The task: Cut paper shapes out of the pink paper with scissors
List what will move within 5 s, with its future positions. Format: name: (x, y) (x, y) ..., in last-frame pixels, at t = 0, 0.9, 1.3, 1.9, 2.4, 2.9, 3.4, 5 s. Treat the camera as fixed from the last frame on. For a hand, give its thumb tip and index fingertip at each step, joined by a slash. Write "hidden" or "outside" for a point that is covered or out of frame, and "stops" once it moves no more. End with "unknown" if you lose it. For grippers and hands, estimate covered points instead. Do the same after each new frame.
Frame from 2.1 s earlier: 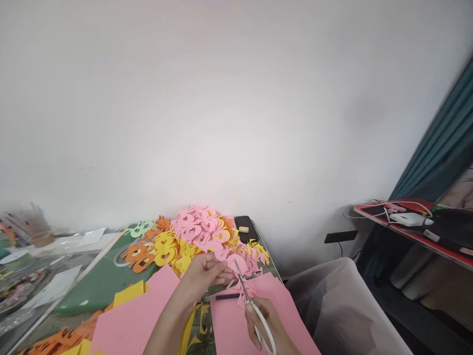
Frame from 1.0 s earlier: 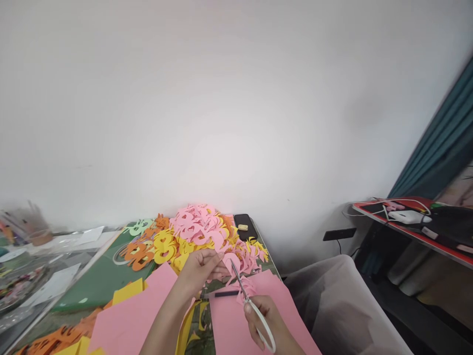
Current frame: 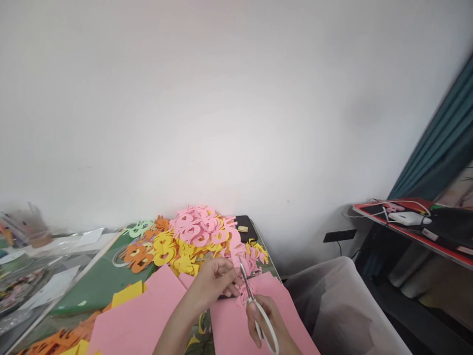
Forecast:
white-handled scissors: (253, 303) (252, 304) (251, 305) (251, 305) (250, 304) (251, 305) (251, 306) (259, 267)
pink paper heart cutout: (236, 252) (243, 253) (242, 252) (246, 260) (245, 266) (247, 273) (246, 275) (237, 251)
left hand: (242, 266)/(238, 279) (233, 263)/(229, 277) (234, 269)/(229, 281) (232, 262)/(227, 274) (228, 261)/(225, 271) (227, 264)/(227, 270) (229, 264)/(227, 274) (223, 252)/(220, 251)
right hand: (250, 302)/(253, 324) (247, 306)/(253, 326) (249, 307)/(254, 329) (248, 307)/(255, 328) (246, 306)/(253, 328) (249, 305)/(258, 328) (247, 306)/(260, 329) (247, 263)/(242, 260)

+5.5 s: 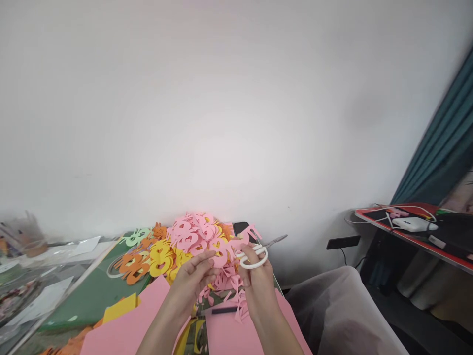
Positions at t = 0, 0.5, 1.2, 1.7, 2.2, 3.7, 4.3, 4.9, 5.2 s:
white-handled scissors: (259, 251) (255, 247) (253, 251) (251, 249) (243, 255) (239, 261) (245, 260) (252, 249) (249, 249)
pink paper heart cutout: (231, 250) (238, 251) (237, 252) (234, 254) (227, 259) (227, 262) (229, 265) (232, 260) (229, 261)
left hand: (216, 261)/(216, 254) (234, 251)/(234, 245) (240, 251)/(241, 253) (236, 250)/(235, 257) (228, 255)/(229, 252) (230, 253)/(232, 257) (228, 252)/(230, 260) (229, 257)/(225, 256) (226, 248)/(227, 253)
right hand: (244, 243)/(246, 247) (241, 251)/(242, 252) (240, 260)/(237, 254) (240, 260)/(239, 258) (234, 270)/(239, 269) (234, 272)/(239, 272) (233, 269)/(234, 264) (239, 251)/(240, 247) (237, 254)/(237, 247)

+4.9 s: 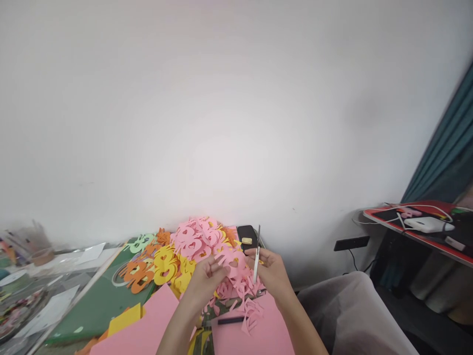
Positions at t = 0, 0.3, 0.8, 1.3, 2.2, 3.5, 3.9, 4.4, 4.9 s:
white-handled scissors: (257, 256) (254, 257) (247, 261) (246, 265) (256, 261) (259, 261) (259, 259) (257, 261) (271, 253)
pink paper heart cutout: (236, 269) (234, 270) (227, 273) (224, 265) (232, 267) (234, 265) (228, 260) (227, 258) (236, 263)
left hand: (234, 267)/(230, 265) (230, 257)/(231, 261) (221, 254)/(218, 266) (215, 249)/(214, 264) (234, 265)/(216, 276) (239, 266)/(234, 267) (232, 258)/(228, 258) (229, 255)/(226, 253) (239, 265)/(233, 263)
right hand: (243, 260)/(244, 255) (242, 263)/(242, 254) (235, 265)/(236, 263) (232, 276)/(241, 277) (235, 265)/(245, 268) (241, 267)/(249, 270) (239, 269)/(242, 268) (234, 276)/(243, 273) (248, 258)/(249, 256)

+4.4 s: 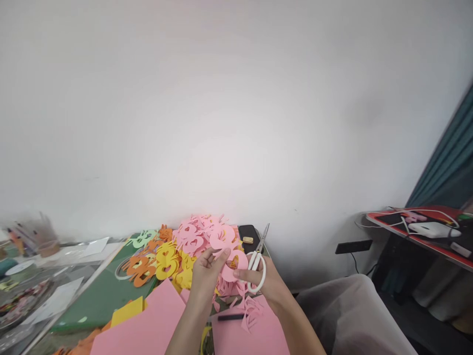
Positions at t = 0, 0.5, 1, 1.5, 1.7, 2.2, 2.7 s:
white-handled scissors: (259, 258) (272, 251) (271, 251) (265, 254) (265, 253) (284, 248) (291, 249)
pink paper heart cutout: (229, 254) (238, 260) (239, 260) (238, 262) (240, 263) (240, 262) (237, 265)
left hand: (231, 251)/(227, 249) (240, 262)/(235, 259) (233, 255)/(228, 247) (234, 249)/(237, 259) (240, 256)/(238, 262) (222, 252)/(221, 255) (223, 257)/(222, 263)
right hand: (235, 272)/(244, 270) (250, 256)/(250, 254) (248, 257)/(251, 251) (242, 265)/(244, 253) (244, 261)/(244, 251) (259, 248)/(260, 250) (271, 244)/(270, 250)

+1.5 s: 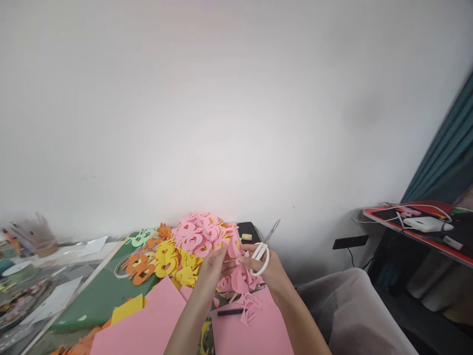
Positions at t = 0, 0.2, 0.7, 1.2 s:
white-handled scissors: (263, 250) (263, 250) (282, 245) (289, 245)
left hand: (233, 246)/(236, 256) (238, 253)/(236, 259) (221, 249)/(219, 252) (222, 254)/(221, 260)
right hand: (240, 262)/(243, 250) (242, 258)/(242, 248) (258, 245)/(258, 247) (270, 241)/(268, 247)

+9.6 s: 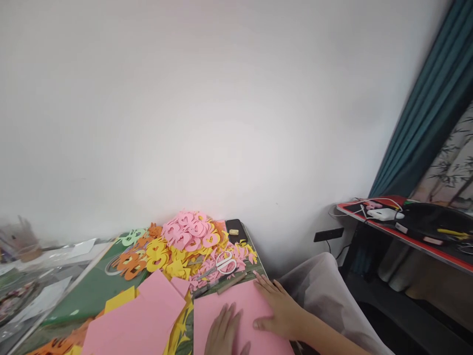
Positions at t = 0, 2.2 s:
pink paper sheet: (242, 318) (233, 306)
right hand: (256, 328)/(254, 281) (249, 314)/(242, 306)

